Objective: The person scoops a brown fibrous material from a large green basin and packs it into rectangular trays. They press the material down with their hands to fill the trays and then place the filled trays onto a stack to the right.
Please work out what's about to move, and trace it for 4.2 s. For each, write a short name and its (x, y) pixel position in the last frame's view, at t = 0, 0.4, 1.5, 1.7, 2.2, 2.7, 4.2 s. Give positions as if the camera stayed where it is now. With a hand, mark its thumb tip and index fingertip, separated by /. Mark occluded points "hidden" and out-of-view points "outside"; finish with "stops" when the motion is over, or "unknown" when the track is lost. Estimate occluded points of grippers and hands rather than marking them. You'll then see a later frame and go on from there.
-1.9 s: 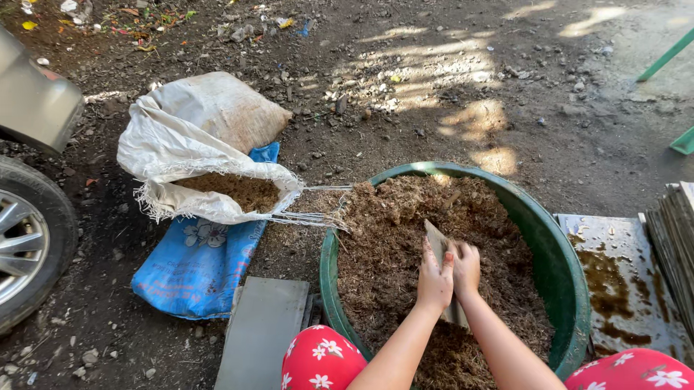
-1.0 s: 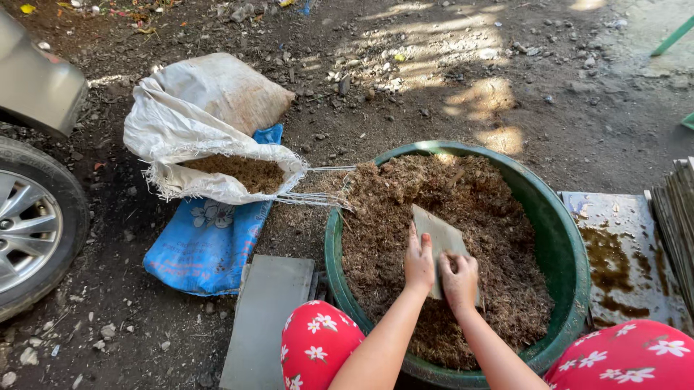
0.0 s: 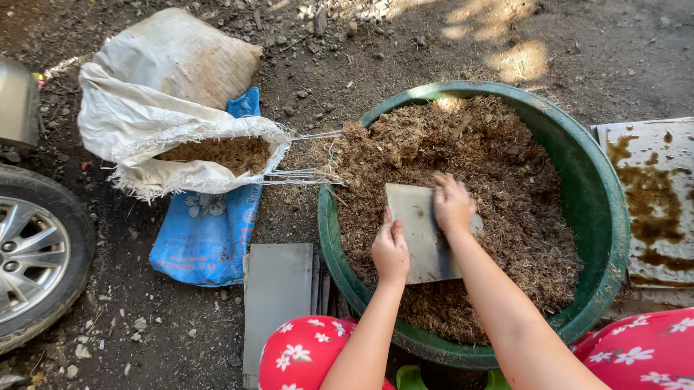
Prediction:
gray rectangular metal tray: (427, 232) (429, 240) (411, 230) (401, 236) (413, 233) (420, 218) (464, 209)
left hand: (397, 219)/(392, 212) (384, 230)/(374, 216) (359, 230)/(352, 221) (360, 239)/(353, 229) (362, 232)/(355, 221) (353, 205)/(360, 193) (426, 195)/(431, 175)
right hand: (436, 187)/(434, 179) (486, 233)/(489, 212) (394, 237)/(402, 215) (426, 209)/(427, 192) (465, 230)/(470, 206) (451, 281)/(470, 254) (441, 306)/(461, 260)

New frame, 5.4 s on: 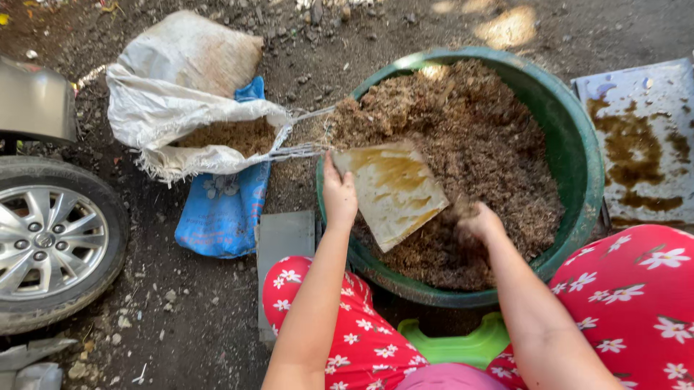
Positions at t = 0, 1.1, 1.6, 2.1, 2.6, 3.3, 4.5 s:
gray rectangular metal tray: (390, 193) (401, 222) (415, 216) (408, 214) (420, 204) (421, 207) (401, 213)
left hand: (348, 174)/(324, 152) (356, 197)/(354, 197) (362, 186)/(363, 184) (362, 186)/(363, 185) (356, 180)/(368, 173) (354, 181)/(364, 178) (349, 186)/(348, 186)
right hand: (455, 226)/(464, 205) (448, 190)/(448, 183) (374, 170)/(381, 151) (455, 205)/(464, 207) (377, 181)/(380, 176) (373, 166)/(377, 162) (440, 229)/(444, 234)

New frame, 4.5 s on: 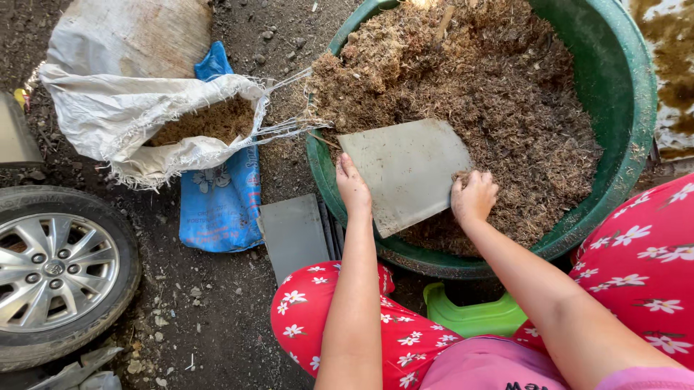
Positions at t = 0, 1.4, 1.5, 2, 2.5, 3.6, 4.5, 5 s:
gray rectangular metal tray: (407, 173) (414, 162) (416, 164) (414, 152) (412, 157) (418, 152) (415, 163) (417, 166)
left hand: (344, 155)/(343, 153) (352, 142)/(373, 136) (355, 143)/(378, 137) (359, 143)/(368, 142) (343, 154)/(356, 151) (353, 148)/(362, 143) (357, 156)/(365, 139) (348, 165)/(356, 153)
right hand: (452, 181)/(457, 184) (390, 200)/(392, 194) (398, 221)/(399, 215) (442, 151)/(447, 144) (481, 207)/(511, 166) (474, 224)/(480, 202) (409, 101)/(416, 83) (360, 122)/(358, 104)

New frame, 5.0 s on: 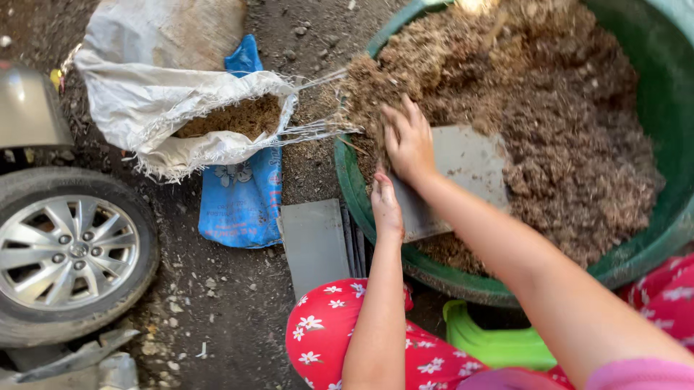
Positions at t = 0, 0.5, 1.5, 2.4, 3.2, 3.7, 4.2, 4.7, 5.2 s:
gray rectangular metal tray: (450, 179) (435, 183) (423, 182) (416, 205) (428, 203) (423, 212) (427, 192) (429, 188) (422, 196)
left hand: (378, 173)/(385, 160) (356, 183)/(373, 163) (380, 184)/(366, 178) (346, 215)/(350, 212) (355, 220)/(358, 224) (356, 224)/(361, 231) (359, 210)/(363, 212) (360, 206)/(363, 209) (359, 218)/(362, 221)
right hand: (394, 128)/(393, 109) (444, 189)/(448, 168) (427, 187)/(434, 165) (554, 165)/(563, 152) (397, 213)/(395, 189) (470, 161)/(468, 143) (537, 184)/(544, 164) (482, 249)/(484, 221) (425, 213)/(427, 190)

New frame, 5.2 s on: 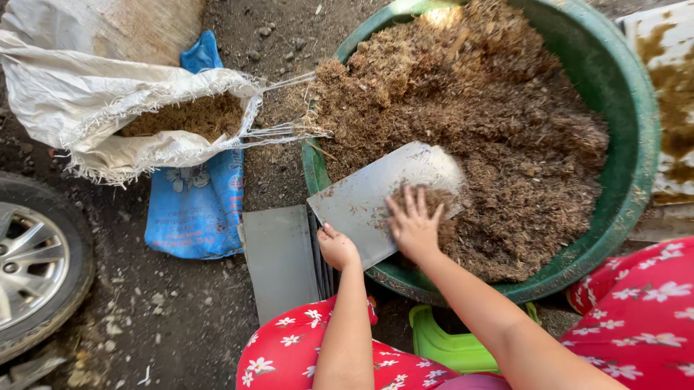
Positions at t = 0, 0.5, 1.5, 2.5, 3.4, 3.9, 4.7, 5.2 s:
gray rectangular metal tray: (386, 203) (385, 214) (399, 217) (380, 136) (170, 208) (271, 258) (281, 242) (281, 242)
left hand: (324, 224)/(327, 228) (322, 236)/(323, 241) (333, 228)/(333, 232) (314, 87)/(303, 89) (110, 271)/(112, 268) (255, 314)/(262, 310) (266, 136)/(239, 112) (367, 172)/(358, 142)
right hand: (390, 219)/(391, 196) (466, 186)/(462, 163) (415, 170)/(411, 151) (504, 120)/(495, 94) (507, 114)/(501, 84) (531, 136)/(522, 108) outside outside

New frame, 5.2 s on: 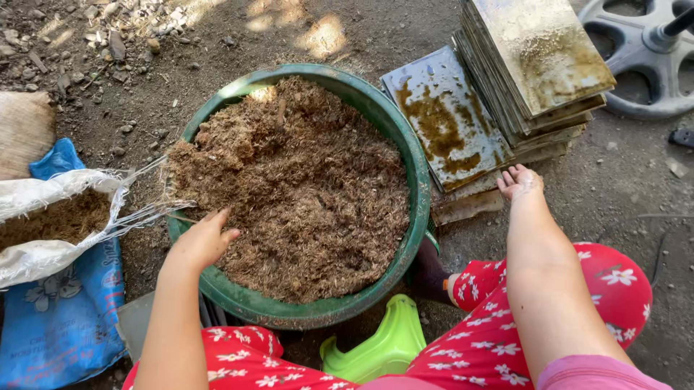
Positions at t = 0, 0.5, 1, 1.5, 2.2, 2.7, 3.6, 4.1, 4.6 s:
brown-stained rectangular metal tray: (447, 119) (446, 121) (444, 123) (443, 124) (449, 106) (390, 133) (284, 180) (231, 237) (207, 261)
left hand: (237, 232)/(225, 208) (225, 251)/(213, 229) (232, 249)/(222, 229) (237, 244)/(227, 223) (250, 230)/(241, 208) (244, 205)/(233, 187) (199, 199)/(198, 197) (164, 255)/(161, 256) (135, 280)/(128, 283)
right hand: (518, 163)/(516, 156) (518, 159)/(518, 151) (518, 156)/(512, 151) (518, 157)/(516, 154) (522, 111)/(518, 109) unknown

